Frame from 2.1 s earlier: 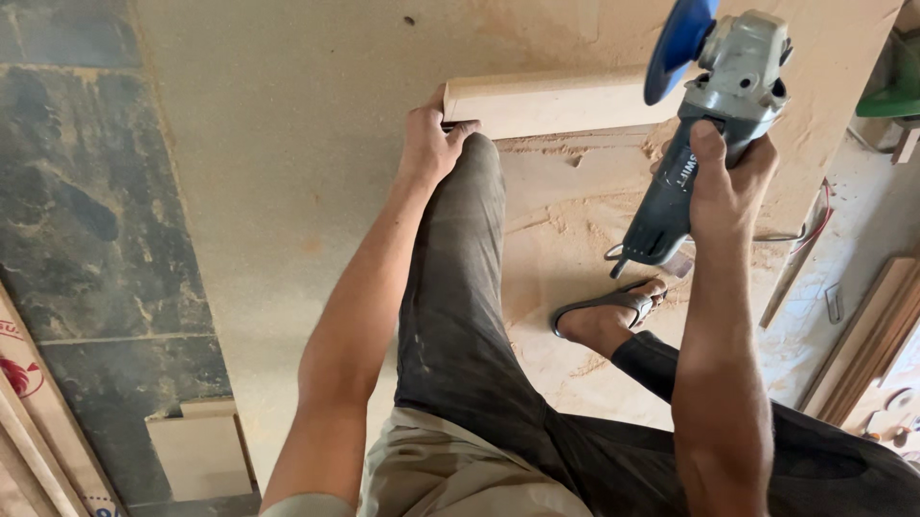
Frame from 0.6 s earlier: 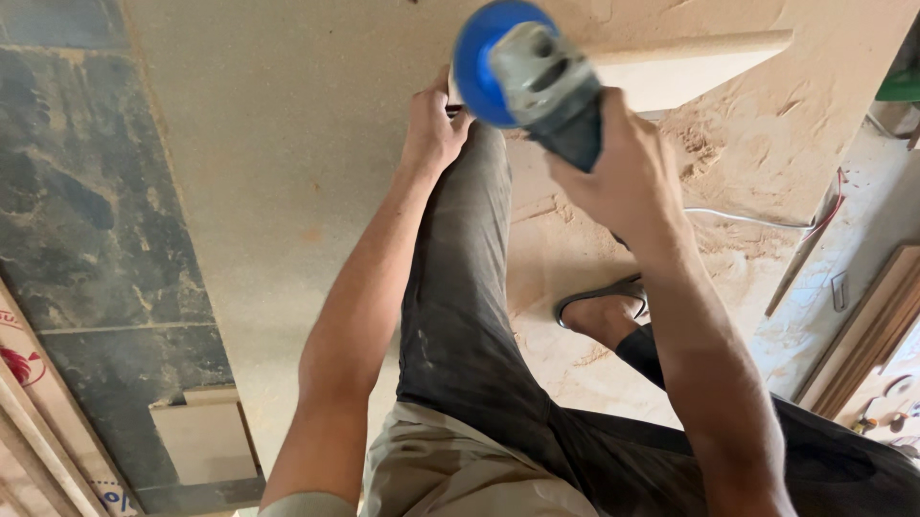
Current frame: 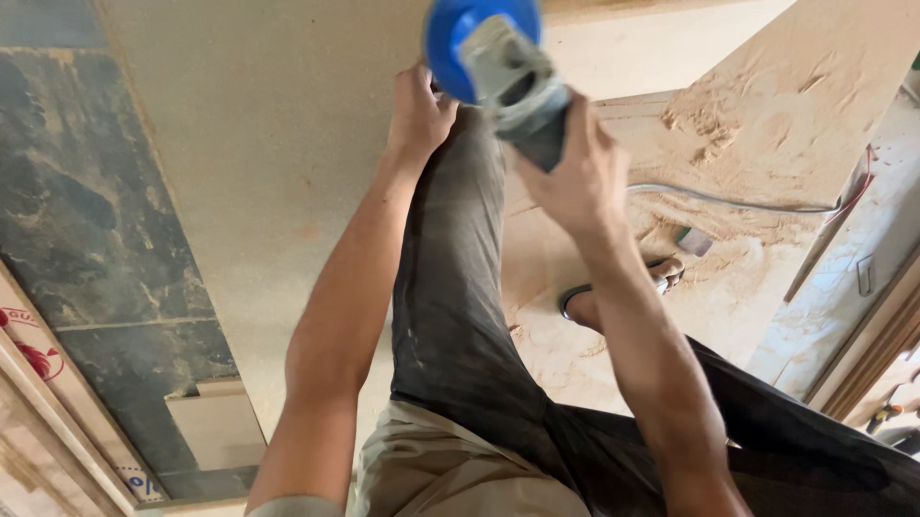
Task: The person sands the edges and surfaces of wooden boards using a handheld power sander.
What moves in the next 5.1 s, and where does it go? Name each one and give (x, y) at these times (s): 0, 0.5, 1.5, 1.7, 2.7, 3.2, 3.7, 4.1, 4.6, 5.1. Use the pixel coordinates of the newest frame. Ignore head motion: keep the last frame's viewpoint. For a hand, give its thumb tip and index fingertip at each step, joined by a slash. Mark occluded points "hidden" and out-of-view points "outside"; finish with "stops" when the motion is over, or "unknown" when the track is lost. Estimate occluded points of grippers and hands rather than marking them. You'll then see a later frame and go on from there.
power sander with blue disc: (520, 95) (790, 136) (705, 113) (588, 98) (614, 99) (683, 109) (776, 122) (777, 141) (592, 114) (782, 122)
light wooden board: (597, 50) (584, 66) (547, 57) (546, 56) (547, 48) (546, 57) (555, 61) (564, 55) (555, 60) (554, 65)
left hand: (462, 80)/(456, 61) (469, 62)/(454, 46) (455, 60)/(446, 11) (450, 64)/(447, 5) (455, 65)/(456, 18) (449, 67)/(448, 19) (457, 73)/(450, 19) (454, 76)/(457, 32) (450, 83)/(449, 36) (453, 84)/(453, 40)
right hand: (526, 140)/(568, 92) (763, 143)/(799, 125) (669, 130)/(706, 107) (568, 143)/(618, 112) (608, 140)/(655, 119) (649, 140)/(698, 118) (740, 128)/(781, 115) (782, 135)/(771, 126) (583, 165)/(636, 130) (735, 143)/(786, 120)

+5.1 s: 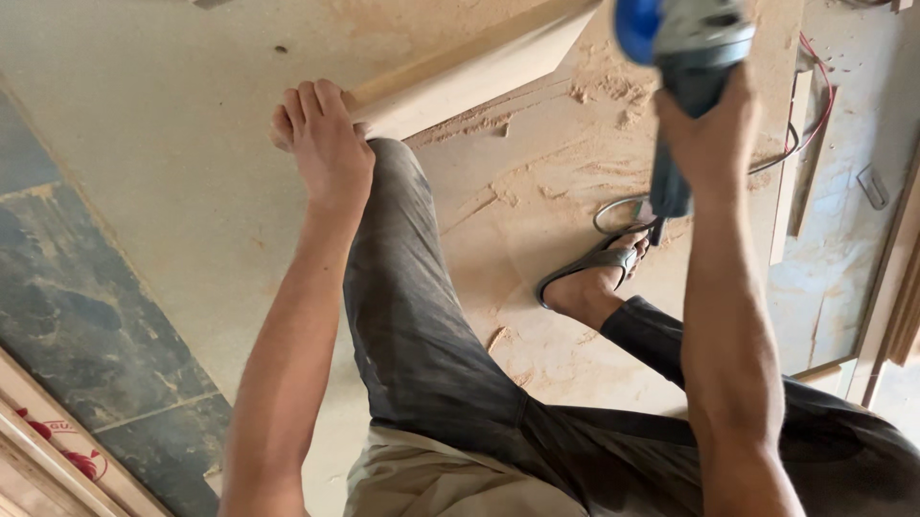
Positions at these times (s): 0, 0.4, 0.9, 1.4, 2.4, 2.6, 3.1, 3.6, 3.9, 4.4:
power sander with blue disc: (693, 69) (498, 115) (703, 62) (619, 115) (536, 67) (690, 40) (712, 116) (682, 100) (615, 75) (449, 9)
light wooden board: (446, 83) (433, 84) (456, 73) (433, 69) (417, 73) (431, 63) (439, 64) (413, 50) (394, 41) (375, 30)
left hand: (358, 131)/(338, 95) (351, 129)/(330, 92) (361, 129)/(340, 97) (343, 107)/(314, 64) (344, 105)/(319, 64) (344, 108)/(316, 64) (427, 54)/(396, 41) (258, 50)/(240, 56) (225, 38)/(240, 45) (184, 59)/(251, 33)
right hand: (651, 104)/(698, 65) (496, 161)/(538, 122) (660, 99)/(705, 59) (609, 119)/(611, 105) (527, 118)/(570, 71) (661, 67)/(698, 36) (700, 112)/(709, 105) (699, 84)/(686, 75) (648, 66)/(612, 69) (437, 57)/(454, 6)

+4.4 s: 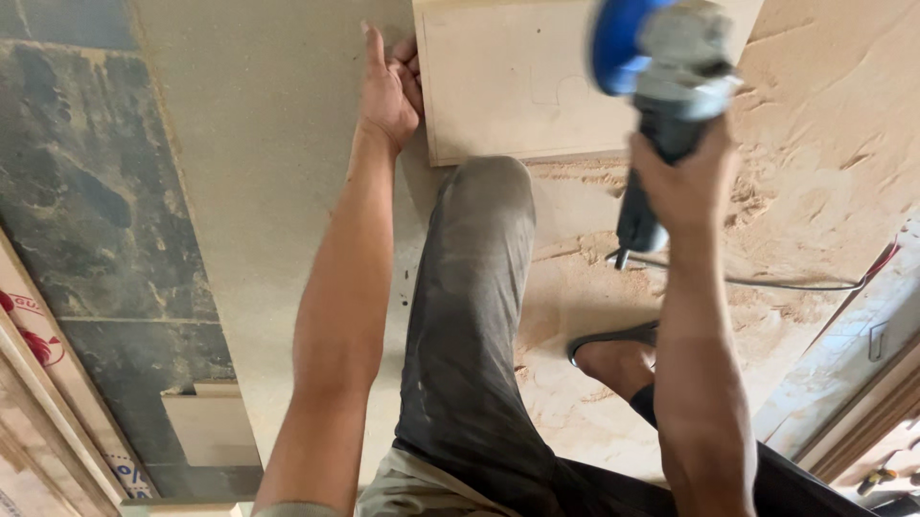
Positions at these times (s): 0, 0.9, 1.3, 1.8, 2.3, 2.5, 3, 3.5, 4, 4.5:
power sander with blue disc: (673, 103) (769, 59) (878, 172) (902, 272) (898, 277) (894, 279) outside (853, 337) (768, 281) (629, 236)
light wooden board: (561, 75) (572, 73) (592, 98) (650, 132) (654, 140) (673, 150) (648, 152) (612, 119) (603, 142) (640, 115)
left hand: (366, 28)/(436, 25) (362, 13)/(429, 30) (455, 37)/(443, 52) (617, 126)/(603, 94) (762, 134)/(761, 99) (780, 135)/(804, 95) (606, 128)/(602, 92) (572, 87)/(563, 44) (568, 113)/(554, 66) (538, 90)/(546, 81)
right hand: (638, 141)/(677, 101) (728, 96)/(794, 50) (862, 167)/(902, 152) (911, 259)/(911, 248) (915, 278)/(889, 263) (910, 283)/(881, 266) outside outside/(853, 310) (696, 314)/(784, 296) (608, 289)/(712, 263)

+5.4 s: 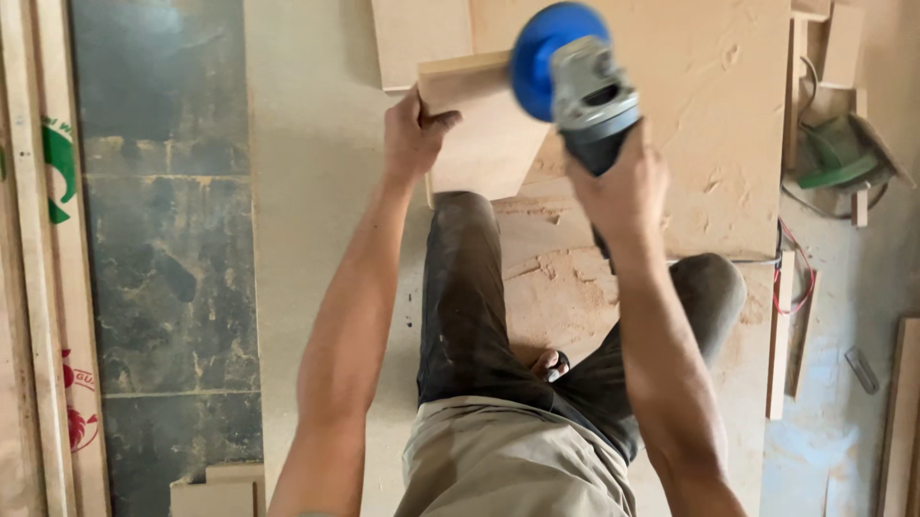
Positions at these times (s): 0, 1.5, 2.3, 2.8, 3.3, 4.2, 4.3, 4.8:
power sander with blue disc: (592, 115) (509, 132) (692, 122) (510, 138) (712, 126) (514, 133) (516, 132) (727, 118)
light wooden board: (489, 126) (505, 121) (504, 119) (509, 118) (513, 117) (504, 118) stops
left hand: (458, 114)/(442, 84) (456, 112)/(458, 102) (474, 113)/(458, 80) (467, 120)/(465, 109) (479, 119)/(462, 94) (461, 122)/(454, 111) (460, 124)/(455, 110) (474, 125)/(459, 99)
right hand: (564, 154)/(621, 119) (508, 183)/(555, 142) (653, 157)/(714, 121) (510, 196)/(566, 149) (672, 158)/(730, 124) (512, 190)/(563, 147) (517, 191)/(567, 148) (683, 150)/(738, 116)

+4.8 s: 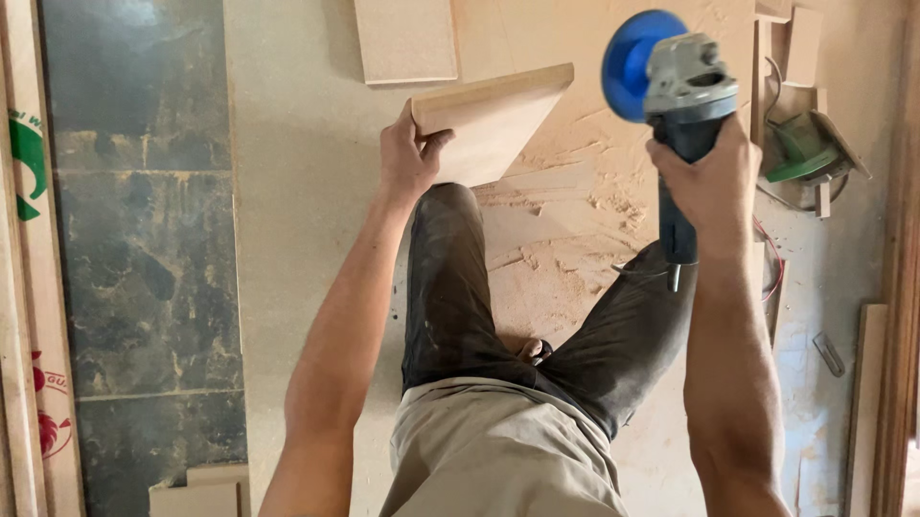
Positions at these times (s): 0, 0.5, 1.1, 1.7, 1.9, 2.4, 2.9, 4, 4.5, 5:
power sander with blue disc: (686, 115) (505, 118) (695, 102) (547, 89) (512, 93) (614, 88) (674, 80) (714, 79) (633, 166) (553, 98)
light wooden board: (482, 124) (479, 125) (484, 115) (479, 127) (479, 127) (479, 123) (478, 122) (477, 126) (464, 115) (465, 115)
left hand: (451, 130)/(436, 105) (430, 128)/(429, 104) (452, 123)/(439, 100) (449, 125)/(435, 99) (444, 128)/(435, 104) (447, 126)/(435, 103) (446, 128)/(431, 106) (445, 130)/(429, 109) (431, 118)/(416, 101) (436, 113)/(420, 93)
right hand: (648, 146)/(695, 113) (509, 168)/(549, 127) (664, 133)/(711, 96) (545, 145)/(587, 99) (517, 148)/(557, 97) (605, 144)/(645, 90) (644, 116)/(685, 79) (695, 113)/(733, 77) (650, 155)/(627, 160) (528, 137)/(570, 105)

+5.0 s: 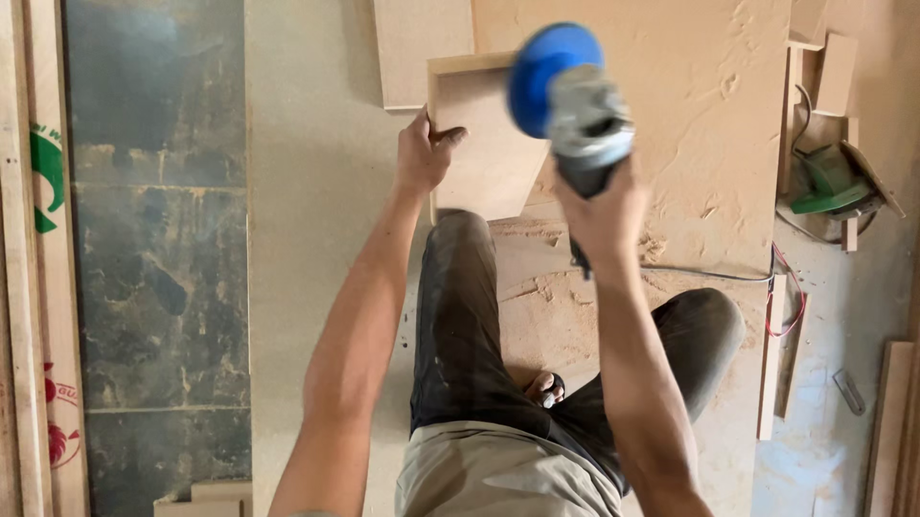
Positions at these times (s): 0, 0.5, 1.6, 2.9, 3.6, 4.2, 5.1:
power sander with blue disc: (586, 132) (508, 116) (502, 118) (488, 119) (636, 126) (517, 119) (525, 115)
right hand: (559, 169)/(603, 140) (504, 166)/(551, 125) (493, 161)/(536, 114) (495, 163)/(528, 111) (603, 154)/(646, 125) (519, 171)/(561, 129) (518, 168)/(564, 126)

